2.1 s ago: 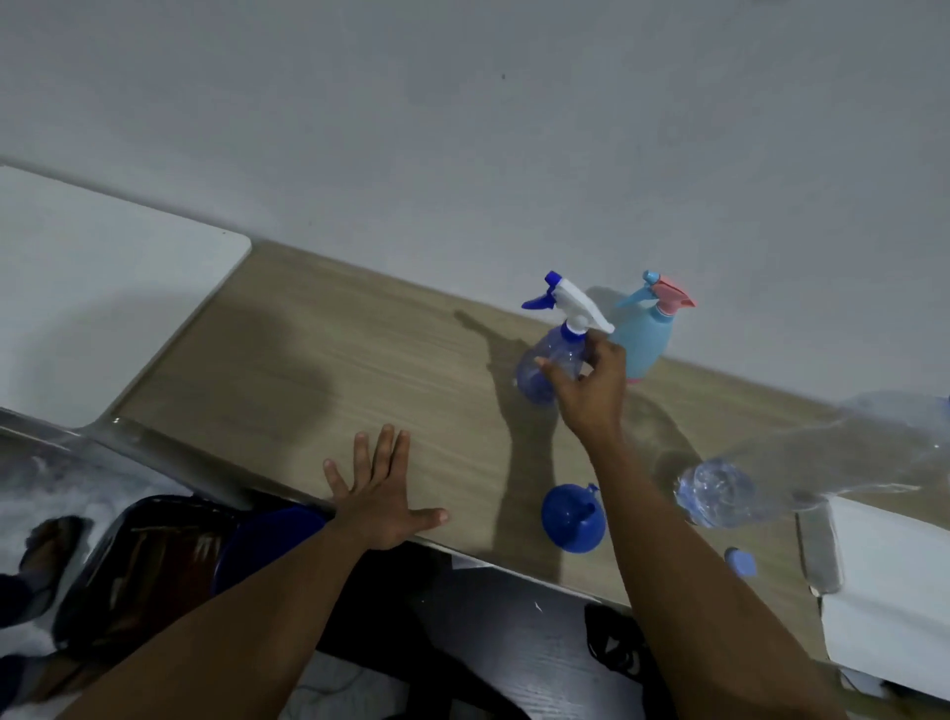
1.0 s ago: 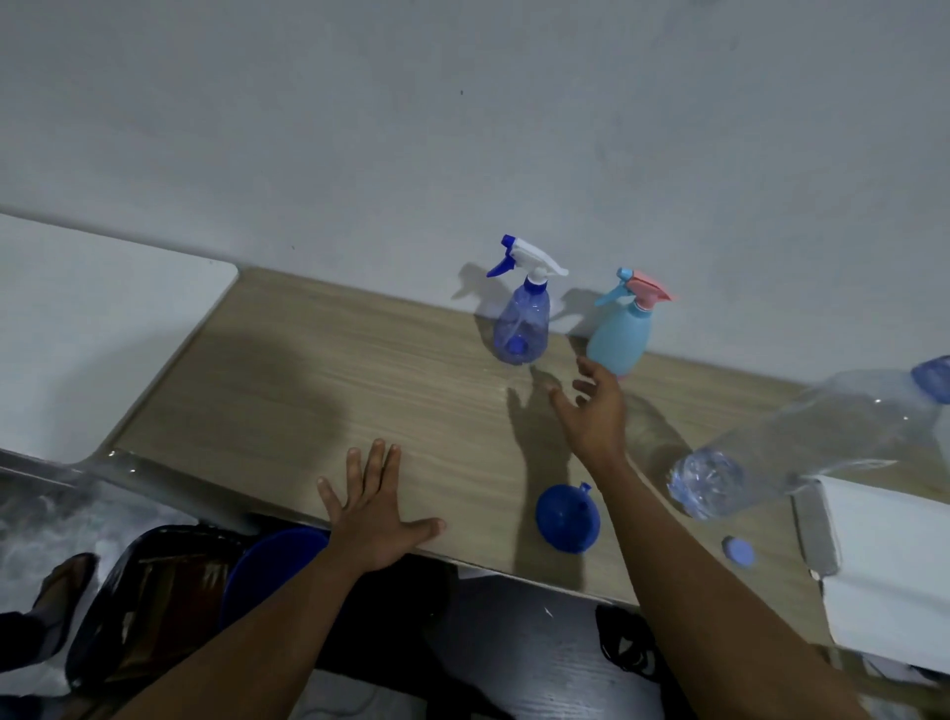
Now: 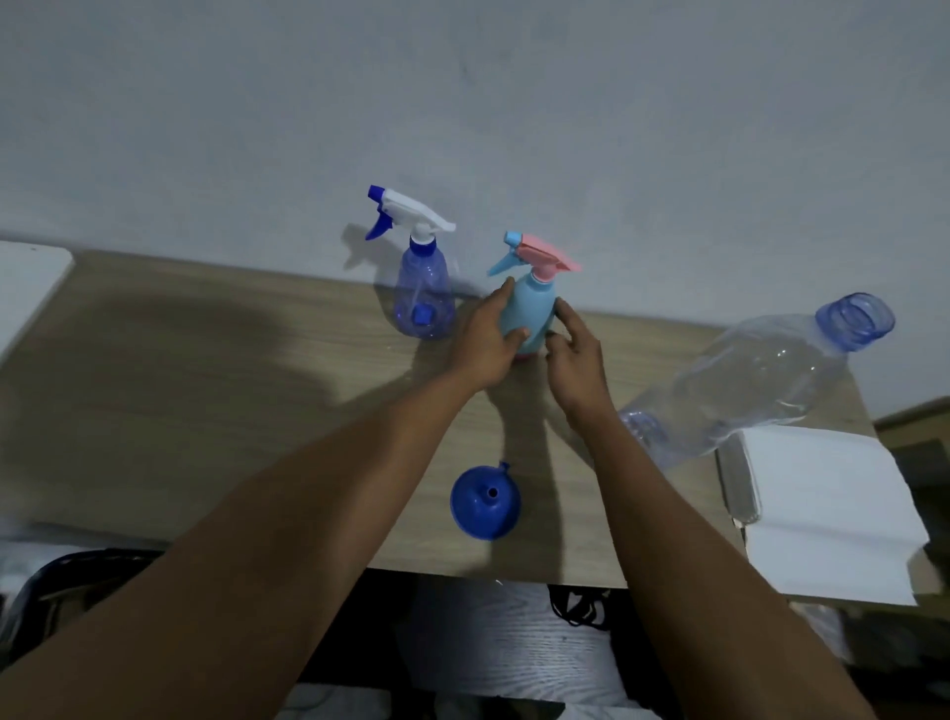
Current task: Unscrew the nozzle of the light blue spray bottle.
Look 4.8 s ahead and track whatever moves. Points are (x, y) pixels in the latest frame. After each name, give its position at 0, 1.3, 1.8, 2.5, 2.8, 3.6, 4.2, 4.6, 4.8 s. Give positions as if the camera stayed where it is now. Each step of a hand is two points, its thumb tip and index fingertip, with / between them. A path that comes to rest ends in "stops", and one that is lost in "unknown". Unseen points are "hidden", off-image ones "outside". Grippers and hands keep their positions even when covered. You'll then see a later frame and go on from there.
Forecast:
light blue spray bottle: (528, 310) (403, 472) (399, 467) (397, 464) (396, 464) (400, 462) (410, 460) stops
pink and blue spray nozzle: (539, 257) (391, 431) (383, 432) (396, 445) (395, 446) (388, 457) (461, 332) (518, 341) (512, 395)
left hand: (526, 329)/(505, 281) (396, 490)/(395, 428) (393, 486)/(402, 436) (406, 483)/(398, 420) (402, 484)/(393, 423) (405, 483)/(397, 423) (414, 483)/(399, 424) stops
right hand: (551, 342)/(551, 305) (389, 451)/(425, 421) (392, 438)/(410, 419) (403, 445)/(410, 416) (406, 446)/(410, 421) (396, 444)/(393, 422) (465, 322)/(474, 294) (527, 350)/(537, 351) (523, 399)/(528, 396)

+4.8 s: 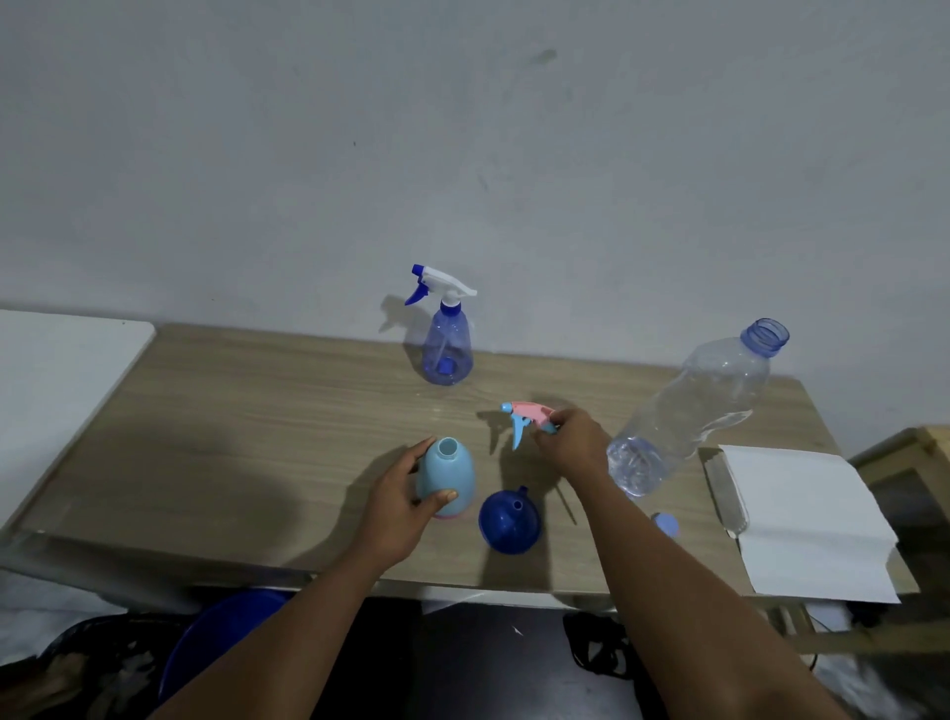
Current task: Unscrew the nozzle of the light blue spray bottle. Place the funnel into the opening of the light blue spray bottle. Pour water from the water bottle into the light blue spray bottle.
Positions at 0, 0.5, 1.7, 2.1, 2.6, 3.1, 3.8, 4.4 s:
pink and blue spray nozzle: (530, 416) (520, 431) stops
blue funnel: (509, 520) (509, 520) (502, 502) (500, 457) (480, 435) (440, 428) (448, 433) (448, 433)
left hand: (451, 493)/(436, 442) (454, 493)/(438, 441) (454, 497)/(436, 443) (451, 499)/(437, 445) (448, 498)/(436, 447) (447, 497)/(440, 451) (455, 512)/(425, 486) (673, 456)/(639, 420)
right hand: (536, 427)/(540, 426) (527, 440)/(539, 429) (486, 524)/(519, 482) (489, 475)/(514, 448) (437, 466)/(459, 399) (396, 475)/(440, 366) (568, 489)/(576, 474) (682, 480)/(733, 418)

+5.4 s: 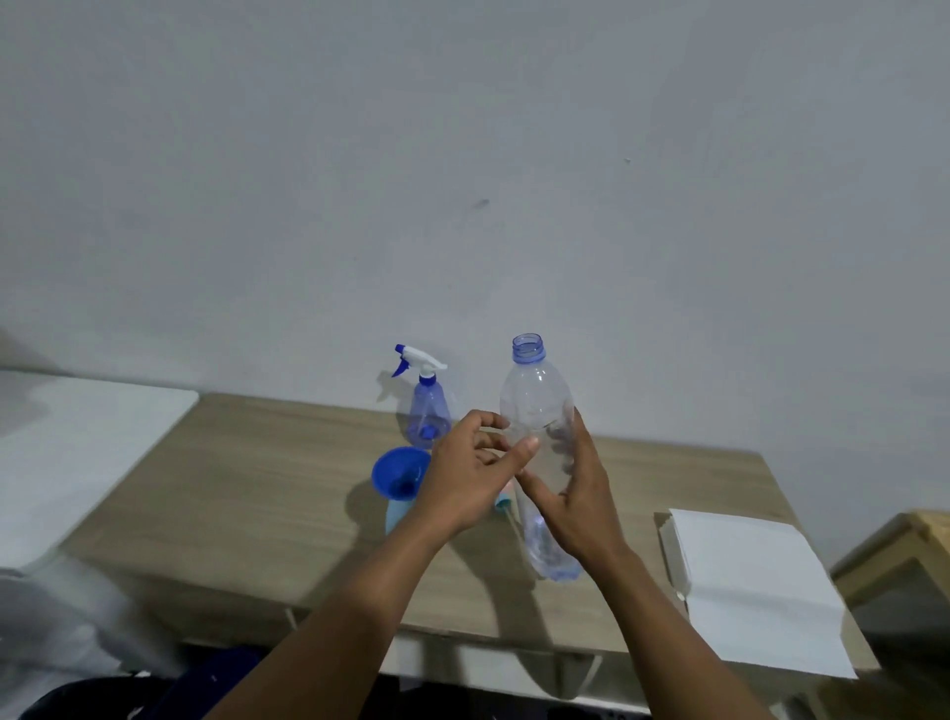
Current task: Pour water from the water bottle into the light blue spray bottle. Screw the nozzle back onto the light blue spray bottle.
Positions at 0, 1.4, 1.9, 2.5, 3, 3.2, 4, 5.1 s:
light blue spray bottle: (398, 514) (398, 514) (398, 514) (398, 514) (398, 514) (398, 514) (398, 514) (401, 537)
blue funnel: (399, 472) (394, 473) (389, 471) (381, 473) (377, 475) (377, 475) (383, 473) (371, 463)
clear plastic water bottle: (540, 453) (550, 515) (559, 502) (565, 497) (569, 496) (567, 495) (583, 472) (583, 463)
left hand: (534, 441)/(512, 426) (419, 505)/(386, 443) (420, 502)/(386, 441) (419, 504)/(386, 450) (421, 504)/(384, 450) (421, 505)/(384, 447) (422, 508)/(392, 445) (408, 513)/(405, 499)
right hand: (517, 466)/(567, 399) (504, 532)/(501, 456) (514, 520)/(503, 444) (518, 515)/(503, 439) (524, 512)/(507, 437) (521, 512)/(507, 436) (558, 477)/(597, 444) (367, 509)/(419, 444)

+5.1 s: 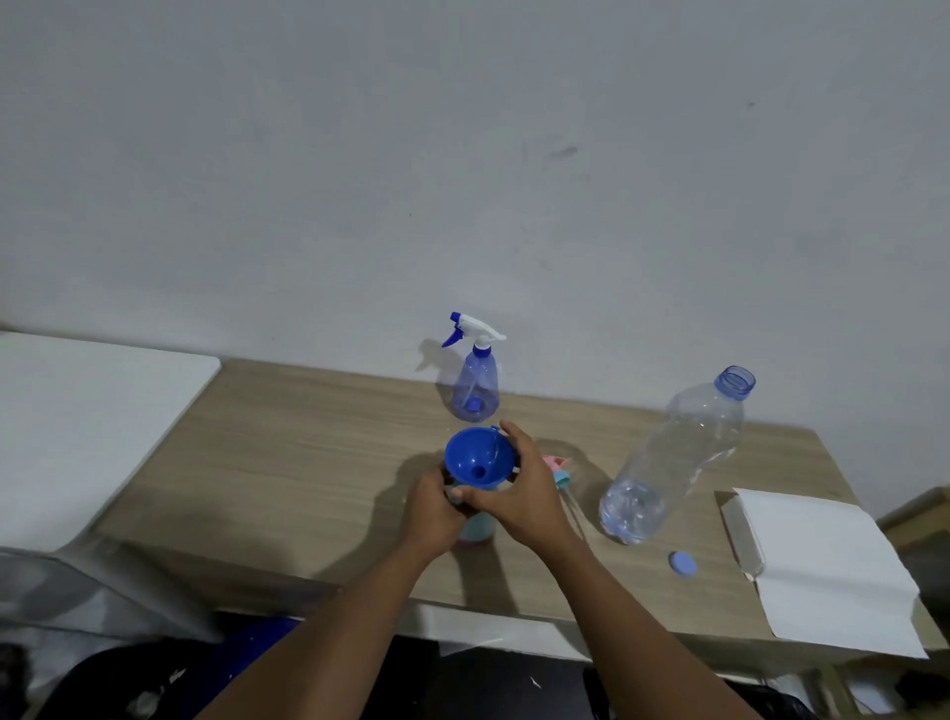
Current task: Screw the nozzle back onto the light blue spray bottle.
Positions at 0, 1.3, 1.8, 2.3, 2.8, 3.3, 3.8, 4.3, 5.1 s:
light blue spray bottle: (475, 523) (476, 498) (477, 497) (477, 497) (473, 497) (473, 510) stops
pink and blue spray nozzle: (557, 468) (557, 468) (534, 464) (523, 372) (489, 378) (475, 452) (472, 458) (472, 456) (484, 450)
blue funnel: (479, 457) (529, 537) (543, 539) stops
right hand: (450, 498)/(497, 426) (515, 569)/(540, 503) (543, 477)/(551, 466) (531, 394)/(540, 383) (487, 403)/(501, 385) (474, 474)/(489, 466) (473, 479)/(488, 478) (465, 481)/(494, 460) (466, 484)/(482, 458)

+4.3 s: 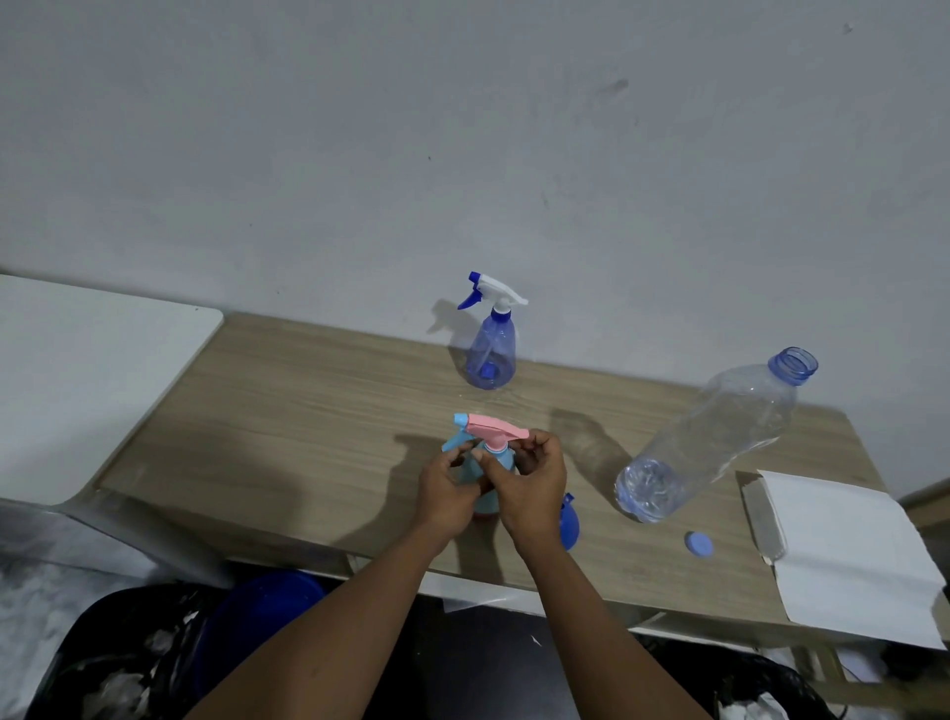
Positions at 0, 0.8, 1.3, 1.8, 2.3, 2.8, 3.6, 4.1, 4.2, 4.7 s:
light blue spray bottle: (484, 484) (485, 482) (482, 480) (484, 477) (486, 479) (481, 476) (517, 522) (539, 540) (536, 538) (554, 408)
pink and blue spray nozzle: (490, 430) (503, 424) (505, 428) (510, 426) (512, 430) (513, 424) (473, 417) (488, 436) (496, 426) (566, 337)
left hand: (492, 475)/(481, 448) (494, 479)/(483, 440) (494, 475)/(481, 447) (496, 484)/(487, 445) (487, 495)/(487, 454) (496, 493)/(483, 454) (405, 511)/(339, 448) (406, 511)/(339, 448) (406, 511)/(339, 448) (437, 514)/(342, 450)
right hand: (481, 455)/(513, 434) (481, 458)/(499, 431) (480, 447)/(500, 440) (486, 446)/(490, 441) (489, 453)/(496, 444) (495, 442)/(516, 408) (459, 398)/(466, 440) (469, 421)/(487, 449) (481, 418)/(504, 436) (565, 342)/(566, 350)

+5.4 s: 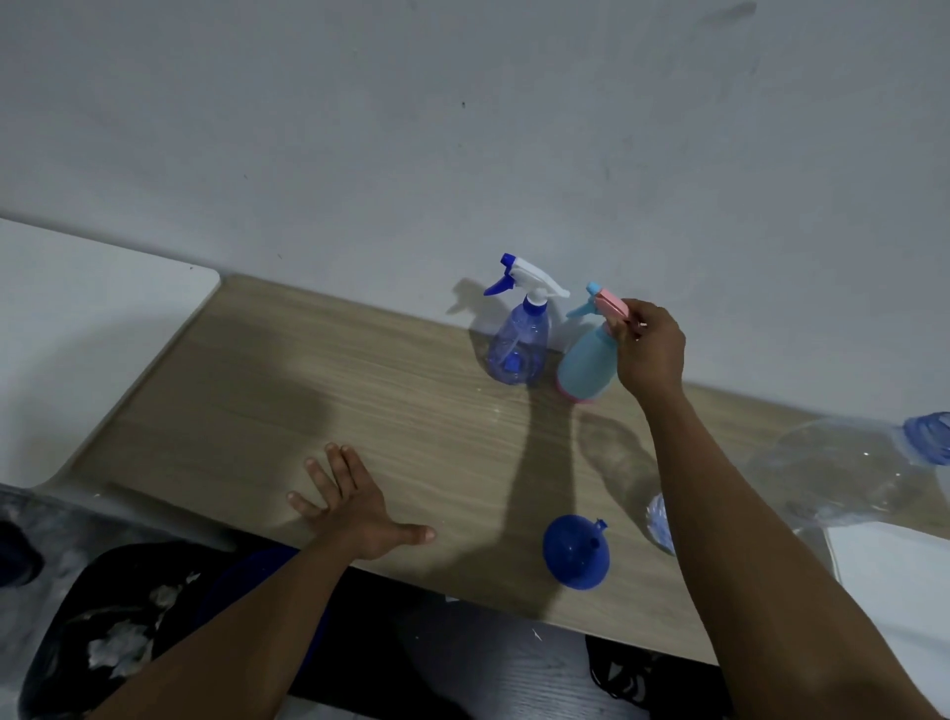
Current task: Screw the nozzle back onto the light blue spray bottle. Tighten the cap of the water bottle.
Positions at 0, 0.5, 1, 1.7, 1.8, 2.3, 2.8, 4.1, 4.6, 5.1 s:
clear plastic water bottle: (824, 475) (824, 475) (824, 475) (824, 475) (824, 475) (798, 512) (805, 516) (803, 507) (738, 463) (733, 466)
small blue bottle cap: (740, 589) (740, 589) (740, 589) (891, 509) outside outside outside (949, 436) (822, 390) (814, 397)
left hand: (447, 531)/(340, 449) (447, 535)/(344, 450) (497, 559)/(457, 494) (926, 548)/(831, 403) outside/(859, 397) (929, 509)/(865, 415) (937, 517)/(886, 419) (910, 540)/(866, 398) (641, 605)/(581, 525) (619, 576)/(600, 523)
right hand: (614, 320)/(613, 308) (622, 432)/(635, 406) (710, 615)/(713, 592) (890, 515)/(894, 490) outside outside/(928, 411) outside/(947, 389) (931, 467)/outside (724, 567)/(784, 514) (701, 545)/(751, 497)

